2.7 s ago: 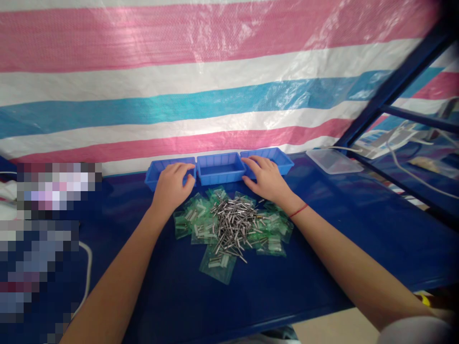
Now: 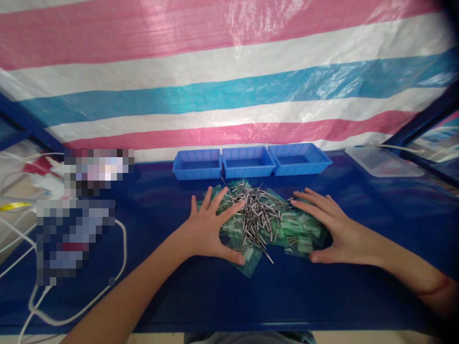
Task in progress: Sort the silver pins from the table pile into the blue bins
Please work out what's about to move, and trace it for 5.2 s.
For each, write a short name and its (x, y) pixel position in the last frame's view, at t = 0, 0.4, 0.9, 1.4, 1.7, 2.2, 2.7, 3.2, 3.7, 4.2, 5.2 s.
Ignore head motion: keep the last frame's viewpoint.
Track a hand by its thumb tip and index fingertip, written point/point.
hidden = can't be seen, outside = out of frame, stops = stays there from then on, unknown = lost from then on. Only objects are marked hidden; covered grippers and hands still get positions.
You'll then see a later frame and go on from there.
pile of silver pins and green packets: (258, 218) (259, 220) (257, 209) (255, 208) (255, 207) (255, 210) (257, 210) (253, 209) stops
small green packet of pins: hidden hidden hidden hidden hidden hidden (255, 179) (247, 199) (242, 201) (247, 197) (236, 200)
green zip bag of pins: (246, 257) (263, 261) (247, 245) stops
left hand: (241, 266)/(245, 204) (260, 268)/(260, 203) (262, 231)/(250, 188) (248, 212)/(252, 197) (256, 220)/(256, 202) (262, 248)/(256, 200) (250, 215)/(240, 182) (243, 207)/(244, 204) (241, 206)/(242, 205) (233, 208)/(243, 186) (233, 199)/(228, 181)
right hand: (306, 252)/(291, 204) (280, 263)/(263, 205) (254, 222)/(249, 189) (257, 207)/(259, 187) (258, 205)/(262, 192) (269, 207)/(267, 200) (255, 188)/(256, 180) (256, 205)/(249, 189) (252, 209)/(252, 203) (257, 199)/(259, 205) (263, 193)/(255, 198)

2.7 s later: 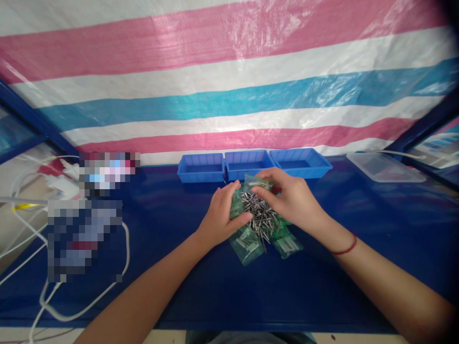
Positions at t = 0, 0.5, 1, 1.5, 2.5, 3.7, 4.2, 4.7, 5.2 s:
small green packet of pins: (257, 183) (248, 201) (244, 202) (249, 198) (239, 201) (241, 199) (244, 195) (198, 162) (207, 168)
left hand: (252, 217)/(243, 185) (245, 209)/(246, 207) (243, 208)/(244, 207) (235, 209)/(245, 189) (236, 201)/(231, 183) (243, 205)/(239, 210) (242, 205)/(240, 203) (199, 168)/(185, 159) (195, 177)/(191, 167)
right hand: (257, 191)/(258, 184) (258, 207)/(251, 192) (254, 210)/(254, 205) (259, 201)/(261, 207) (264, 196)/(257, 201) (257, 216)/(250, 217) (260, 209)/(250, 209) (262, 204)/(255, 200) (286, 179)/(282, 166)

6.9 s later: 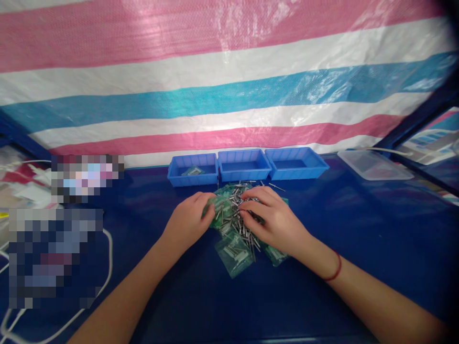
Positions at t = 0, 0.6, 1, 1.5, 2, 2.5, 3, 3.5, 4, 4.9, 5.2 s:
small green packet of pins: (221, 207) (241, 229) (238, 221) (247, 228) (237, 212) (167, 164) (189, 174) stops
green zip bag of pins: (235, 255) (235, 255) (235, 255) (235, 255) (235, 255) (235, 255) (231, 257) (225, 249) (222, 229) (215, 196) (217, 198)
left hand: (212, 205)/(216, 199) (237, 232)/(248, 219) (237, 222)/(236, 221) (236, 231)/(245, 227) (240, 221)/(236, 228) (178, 170)/(179, 171) (193, 181)/(193, 173) (216, 203)/(224, 202) (220, 207)/(228, 207) (220, 201)/(217, 211) (222, 203)/(219, 210)
right hand: (245, 213)/(240, 213) (245, 210)/(245, 235) (240, 227)/(254, 238) (247, 207)/(240, 214) (249, 217)/(251, 196) (245, 216)/(244, 197) (234, 274)/(228, 251) (240, 263)/(222, 250) (235, 237)/(232, 238) outside/(210, 314) (214, 305)/(222, 291)

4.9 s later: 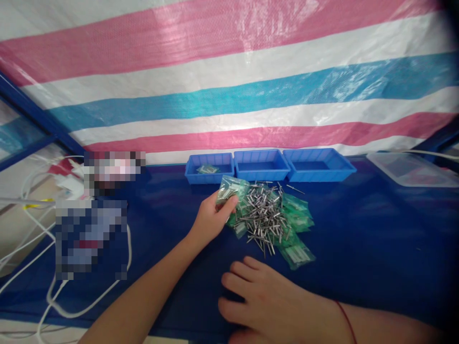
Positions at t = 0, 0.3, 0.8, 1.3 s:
right hand: outside/(226, 307) (229, 299)/(237, 287) (243, 246)/(251, 255) (260, 249)/(258, 256)

